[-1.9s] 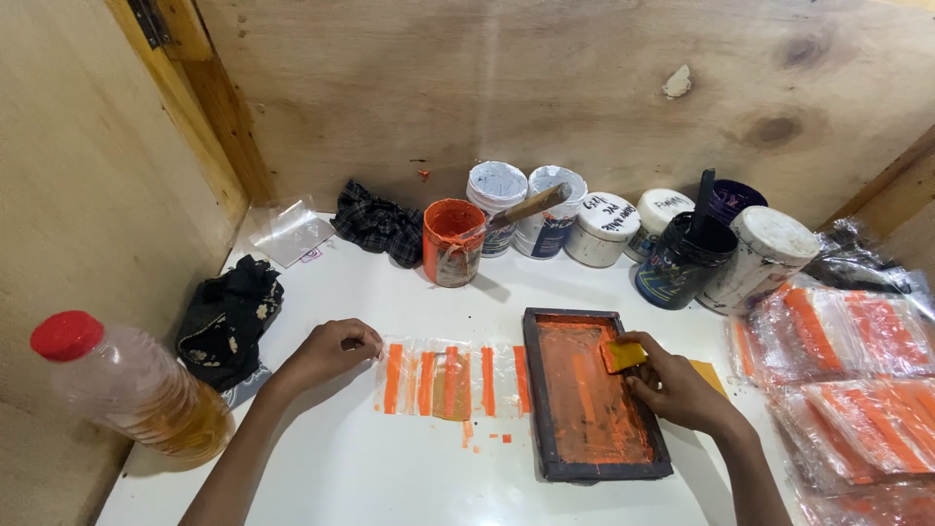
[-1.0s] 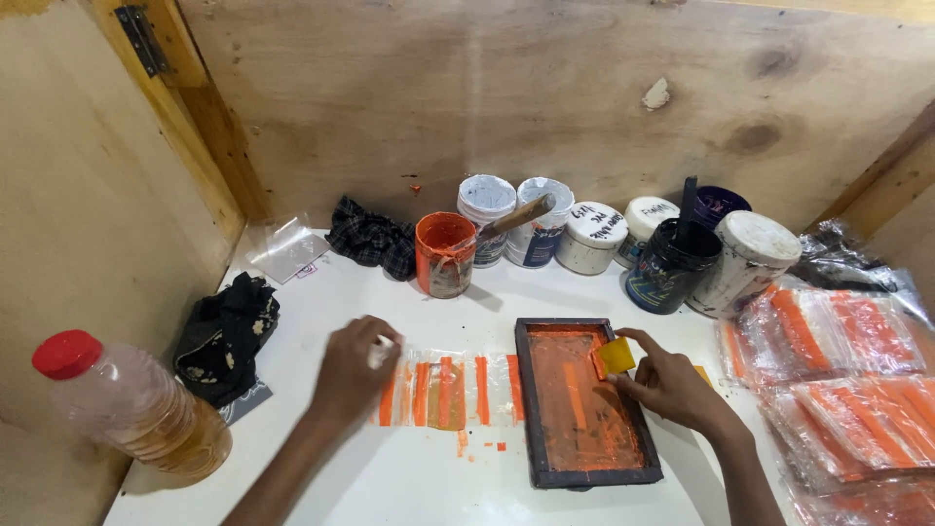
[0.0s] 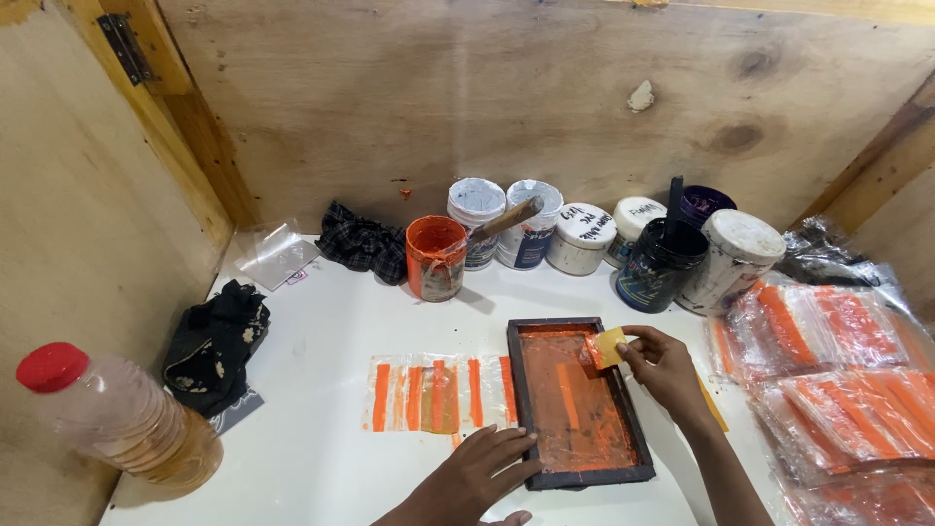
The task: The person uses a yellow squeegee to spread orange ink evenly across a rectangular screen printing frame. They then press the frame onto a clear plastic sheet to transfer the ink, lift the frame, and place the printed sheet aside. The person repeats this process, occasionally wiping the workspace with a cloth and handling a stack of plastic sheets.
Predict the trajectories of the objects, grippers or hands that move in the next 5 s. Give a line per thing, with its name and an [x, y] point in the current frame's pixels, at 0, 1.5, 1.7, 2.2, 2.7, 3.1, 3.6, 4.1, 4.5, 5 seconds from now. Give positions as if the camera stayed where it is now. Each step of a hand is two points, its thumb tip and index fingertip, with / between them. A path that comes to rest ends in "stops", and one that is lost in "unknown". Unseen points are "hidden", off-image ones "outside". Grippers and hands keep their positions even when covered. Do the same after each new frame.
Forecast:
yellow squeegee: [608, 348] [562, 356] [561, 364] [564, 399] [568, 435] [585, 415] [580, 444] [567, 390] [561, 343] [595, 330]
left hand: [530, 513]/[542, 466] [531, 492]/[539, 471] [531, 491]/[539, 470] [529, 492]/[543, 469] [530, 493]/[544, 468] [532, 492]/[542, 470] [532, 494]/[542, 473] [529, 495]/[543, 472] [530, 492]/[541, 472] [522, 478]/[534, 461]
right hand: [618, 346]/[620, 332] [576, 373]/[568, 352] [582, 379]/[569, 362] [587, 420]/[570, 394] [596, 463]/[573, 429] [600, 418]/[588, 396] [576, 444]/[577, 424] [564, 392]/[569, 375] [562, 339]/[568, 330] [597, 319]/[605, 318]

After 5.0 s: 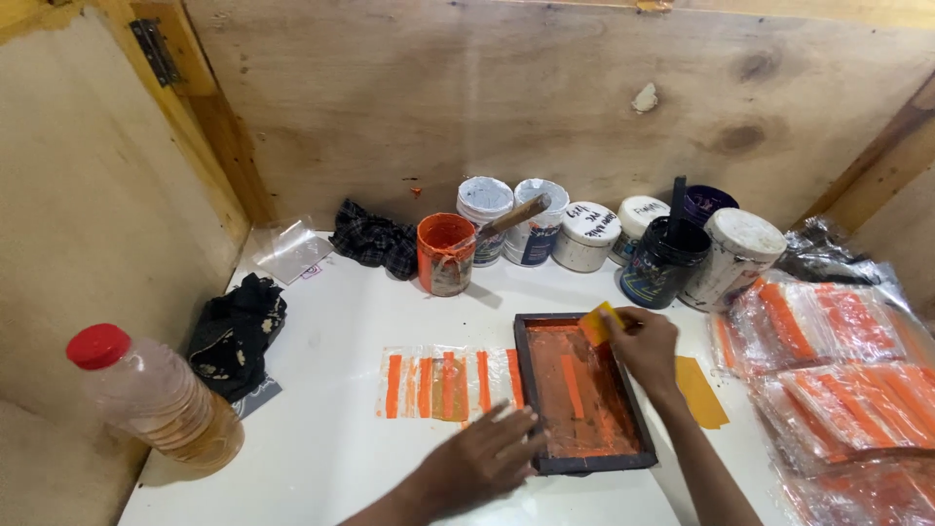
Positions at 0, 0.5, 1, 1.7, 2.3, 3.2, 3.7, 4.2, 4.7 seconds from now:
yellow squeegee: [599, 324] [603, 347] [606, 347] [606, 348] [608, 348] [624, 342] [532, 358] [383, 336] [387, 333]
rectangular screen printing frame: [581, 392] [581, 392] [582, 391] [583, 392] [582, 391] [605, 374] [507, 413] [334, 386] [346, 384]
clear plastic sheet with orange stripes: [453, 384] [453, 384] [453, 384] [454, 385] [452, 386] [438, 376] [365, 301] [344, 171] [473, 227]
left hand: [529, 463]/[540, 446] [387, 344]/[388, 345] [382, 354]/[379, 333] [387, 355]/[372, 328] [384, 355]/[364, 325] [355, 336]/[345, 309] [303, 216]/[278, 195] [289, 76]/[248, 46] [415, 175]/[400, 138]
right hand: [601, 313]/[608, 313] [619, 339]/[611, 330] [607, 354]/[607, 337] [617, 374]/[603, 340] [619, 375]/[605, 342] [634, 370]/[621, 333] [544, 384]/[528, 347] [386, 361]/[385, 331] [452, 348]/[402, 324]

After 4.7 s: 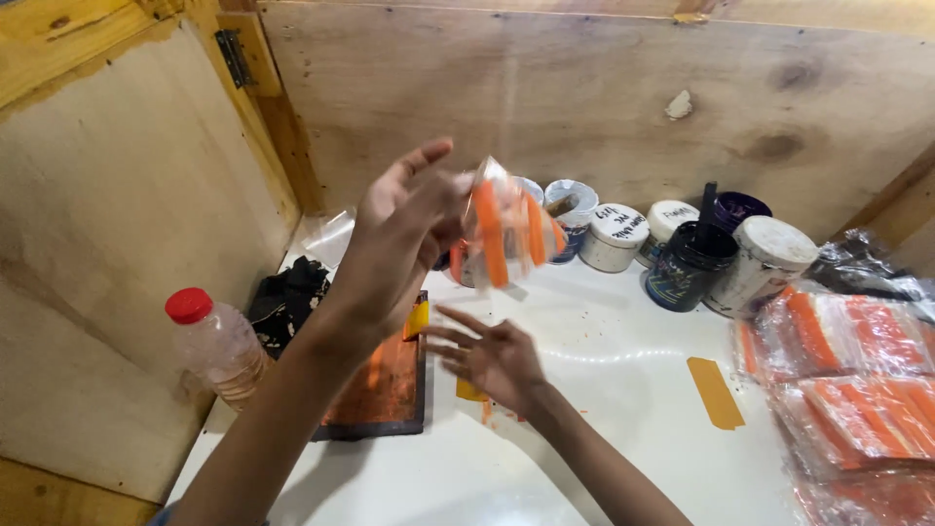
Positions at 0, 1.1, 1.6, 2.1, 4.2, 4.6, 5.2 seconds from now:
clear plastic sheet with orange stripes: [507, 226] [548, 461] [934, 446] outside hidden hidden hidden
dark checked wiping cloth: [420, 232] [420, 232] [420, 232] [420, 232] [430, 246] [420, 246] [575, 376]
left hand: [460, 180]/[447, 146] [417, 487]/[408, 452] [740, 381]/[725, 353] [847, 367]/[837, 349] [428, 264]/[424, 233] [409, 256]/[410, 241] [562, 412]/[563, 390]
right hand: [481, 335]/[437, 310] [652, 385]/[600, 381] outside outside unknown

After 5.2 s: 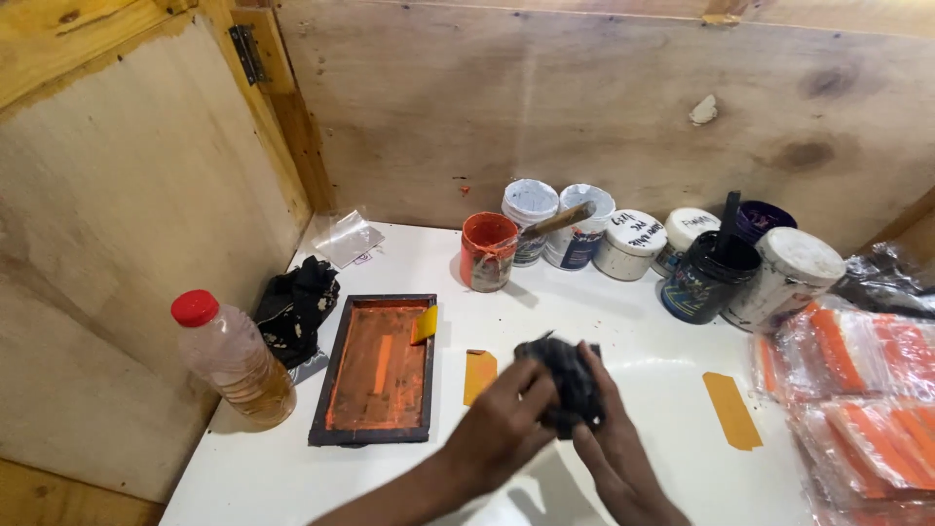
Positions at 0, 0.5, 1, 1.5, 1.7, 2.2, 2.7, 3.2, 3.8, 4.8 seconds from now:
dark checked wiping cloth: [562, 383] [571, 460] [531, 459] [491, 324] [474, 354] [477, 411] [460, 386] [472, 361] [498, 432] [517, 443]
left hand: [550, 419]/[552, 396] [564, 468]/[569, 453] [499, 422]/[503, 372] [403, 328]/[401, 312] [402, 331]/[402, 316] [450, 382]/[450, 376] [486, 460]/[470, 465] [486, 487]/[484, 482] [500, 461]/[486, 446] [502, 456]/[493, 428]
right hand: [580, 426]/[588, 351] [568, 452]/[571, 433] [531, 480]/[519, 432] [507, 341]/[480, 316] [492, 371]/[465, 347] [495, 429]/[470, 412] [478, 408]/[458, 397] [504, 381]/[470, 366] [511, 454]/[492, 433] [532, 477]/[515, 451]

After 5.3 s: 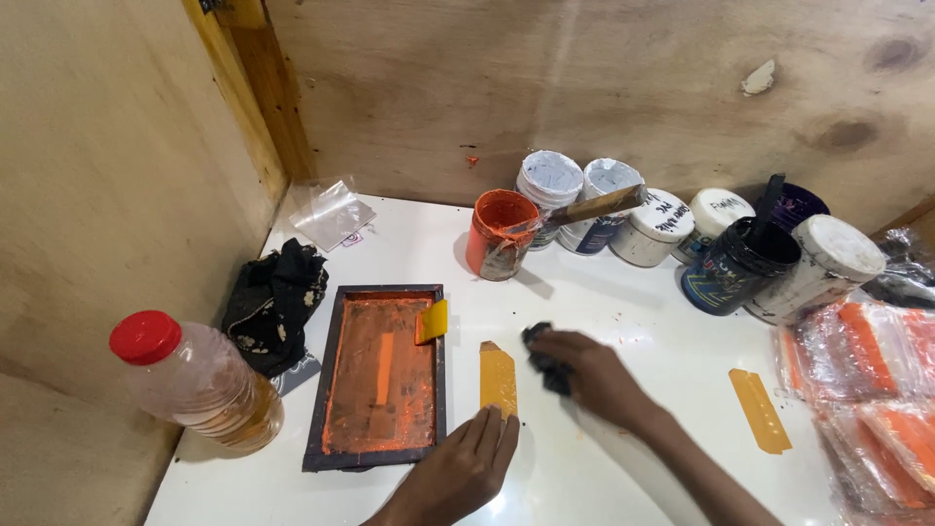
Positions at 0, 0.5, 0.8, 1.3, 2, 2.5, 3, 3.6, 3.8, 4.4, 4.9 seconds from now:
dark checked wiping cloth: [546, 358] [571, 402] [586, 429] [658, 423] [644, 338] [621, 388] [619, 303] [657, 332] [653, 307] [608, 368] [597, 333]
left hand: [492, 441]/[513, 419] [511, 464]/[531, 443] [514, 470]/[540, 446] [516, 473]/[549, 448] outside outside outside outside outside outside outside/[569, 525]

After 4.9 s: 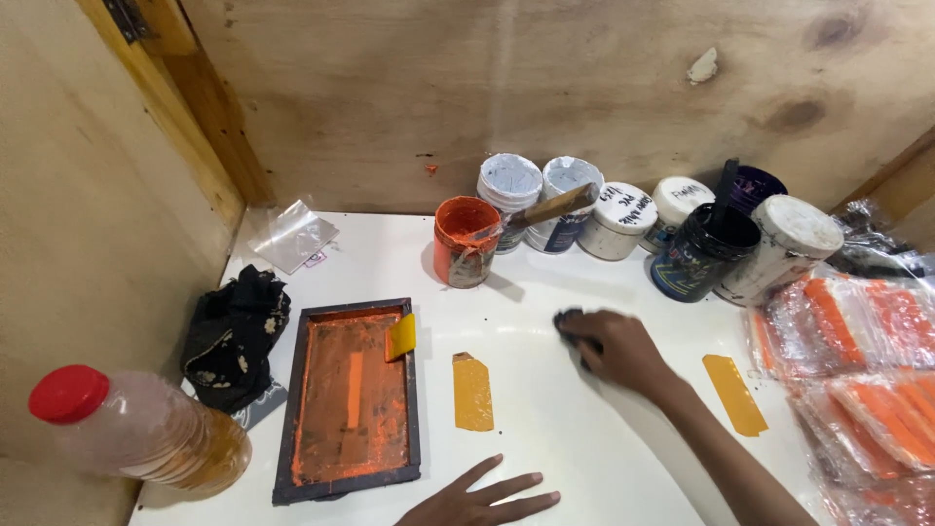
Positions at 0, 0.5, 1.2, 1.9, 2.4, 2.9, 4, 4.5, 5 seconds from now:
dark checked wiping cloth: [573, 330] [561, 317] [561, 377] [496, 335] [584, 420] [522, 330] [596, 294] [568, 296] [612, 287]
left hand: outside outside outside outside outside outside outside/[571, 523] unknown
right hand: [587, 346]/[560, 325] [571, 326]/[548, 310] [573, 389]/[550, 380] [521, 353]/[485, 335] [606, 448]/[572, 412] [522, 355]/[512, 327] [590, 309]/[589, 281] [562, 307]/[563, 282] [603, 293]/[607, 276]

